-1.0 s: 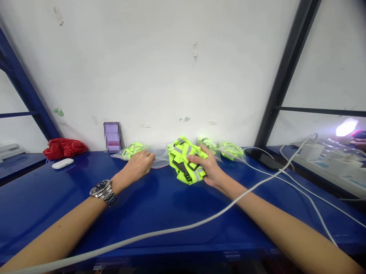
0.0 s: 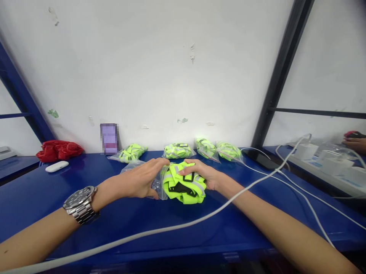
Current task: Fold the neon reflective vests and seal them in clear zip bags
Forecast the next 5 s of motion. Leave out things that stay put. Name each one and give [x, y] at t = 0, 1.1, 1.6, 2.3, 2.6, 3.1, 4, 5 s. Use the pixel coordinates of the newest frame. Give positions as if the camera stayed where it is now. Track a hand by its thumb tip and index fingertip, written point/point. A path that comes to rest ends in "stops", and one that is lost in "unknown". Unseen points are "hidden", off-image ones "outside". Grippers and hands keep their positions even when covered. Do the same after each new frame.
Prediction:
neon reflective vest: [184, 183] [188, 187] [187, 185] [182, 190] [186, 187] [183, 189] [183, 182] [186, 185]
clear zip bag: [145, 177] [153, 182] [155, 180] [153, 179] [153, 179] [151, 179] [153, 174] [156, 175]
left hand: [160, 196]/[169, 169] [178, 200]/[187, 164] [177, 195]/[184, 157] [175, 194]/[190, 161] [178, 199]/[186, 159] [176, 197]/[187, 159] [172, 194]/[179, 169] [181, 191]/[185, 170]
right hand: [179, 174]/[180, 168] [177, 182]/[183, 167] [182, 185]/[182, 162] [175, 178]/[177, 158] [190, 188]/[175, 160] [175, 186]/[174, 158] [187, 186]/[177, 158] [179, 180]/[177, 156]

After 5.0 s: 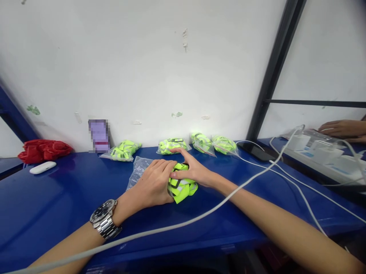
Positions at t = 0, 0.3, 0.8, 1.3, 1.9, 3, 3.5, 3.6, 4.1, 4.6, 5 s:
neon reflective vest: [180, 183] [180, 182] [174, 185] [176, 182] [164, 179] [159, 179] [157, 167] [157, 167] [156, 174] [155, 179] [151, 180]
clear zip bag: [146, 174] [146, 175] [148, 178] [148, 176] [154, 176] [157, 178] [157, 166] [157, 166] [155, 173] [154, 178] [151, 179]
left hand: [175, 190]/[179, 167] [175, 190]/[178, 168] [177, 189]/[181, 172] [173, 193]/[175, 170] [172, 188]/[177, 171] [182, 192]/[182, 173] [158, 177]/[159, 157] [159, 176]/[159, 158] [166, 183]/[168, 164] [172, 183]/[165, 170] [172, 186]/[171, 174]
right hand: [172, 178]/[170, 152] [172, 180]/[170, 152] [173, 174]/[170, 155] [175, 186]/[171, 149] [173, 182]/[174, 145] [178, 181]/[173, 146] [168, 169]/[169, 158] [166, 174]/[166, 169] [164, 190]/[184, 186] [169, 184]/[173, 186] [170, 202]/[186, 193]

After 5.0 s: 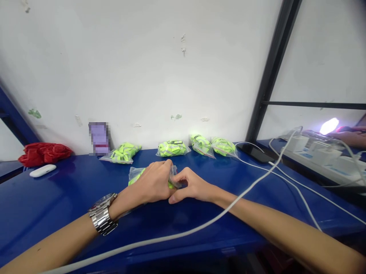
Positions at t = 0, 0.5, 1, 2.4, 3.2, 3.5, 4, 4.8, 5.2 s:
neon reflective vest: [151, 181] [147, 184] [174, 160] [182, 160] [182, 158] [182, 159] [180, 160] [177, 155] [175, 155]
clear zip bag: [151, 180] [147, 184] [173, 160] [181, 156] [182, 156] [182, 157] [180, 158] [177, 153] [174, 154]
left hand: [172, 187]/[171, 175] [175, 184]/[178, 174] [189, 159]/[178, 137] [179, 148]/[166, 156] [174, 148]/[166, 154] [168, 147]/[165, 149] [166, 137]/[161, 140] [163, 138]/[162, 139] [153, 138]/[155, 141]
right hand: [169, 203]/[186, 193] [167, 207]/[187, 192] [185, 166]/[187, 162] [187, 160]/[184, 147] [196, 155]/[196, 153] [198, 149]/[200, 148] [194, 136]/[197, 139] [195, 139]/[195, 139] [196, 136]/[191, 130]

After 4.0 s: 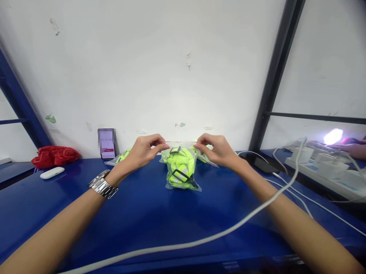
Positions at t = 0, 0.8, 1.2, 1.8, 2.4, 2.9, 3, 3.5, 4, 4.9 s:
left hand: [170, 147]/[165, 148] [167, 147]/[166, 148] [158, 146]/[159, 150] [163, 149]/[161, 152] [161, 150]/[159, 152] [177, 151]/[179, 138] [187, 155]/[190, 146] [183, 154]/[183, 160] [186, 154]/[183, 158] [186, 155]/[183, 160]
right hand: [196, 146]/[199, 149] [196, 149]/[196, 149] [198, 146]/[193, 140] [195, 150]/[195, 153] [198, 149]/[199, 153] [194, 152]/[195, 156] [194, 154]/[195, 157] [192, 154]/[192, 158] [193, 155]/[193, 158] [197, 155]/[195, 160]

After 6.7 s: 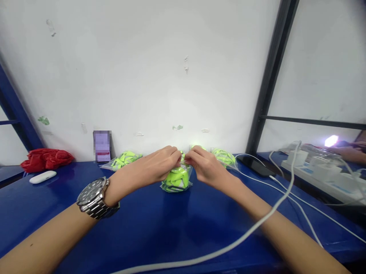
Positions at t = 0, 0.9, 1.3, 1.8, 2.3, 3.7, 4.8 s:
left hand: [176, 163]/[175, 168] [180, 164]/[178, 168] [182, 164]/[178, 169] [166, 167]/[172, 171] [170, 167]/[172, 173] [171, 170]/[174, 176] [164, 166]/[165, 173]
right hand: [193, 161]/[187, 164] [192, 163]/[189, 166] [195, 163]/[190, 166] [187, 163]/[187, 165] [192, 165]/[185, 166] [190, 168]/[186, 172] [191, 162]/[189, 169]

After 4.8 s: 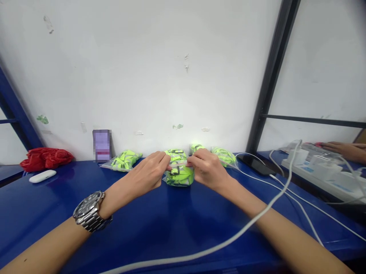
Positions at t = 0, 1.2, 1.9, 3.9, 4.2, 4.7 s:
neon reflective vest: [180, 174] [175, 177] [143, 170] [145, 156] stops
clear zip bag: [180, 173] [175, 176] [143, 170] [145, 157] stops
bagged neon vest: [176, 155] [176, 155] [176, 155] [175, 162] [182, 171] [171, 165]
left hand: [165, 164]/[166, 172] [163, 169]/[168, 174] [138, 168]/[139, 173] unknown
right hand: [193, 160]/[190, 168] [186, 168]/[185, 169] [190, 167]/[188, 168] [186, 166]/[184, 160] [186, 153]/[193, 165] [178, 172]/[180, 176]

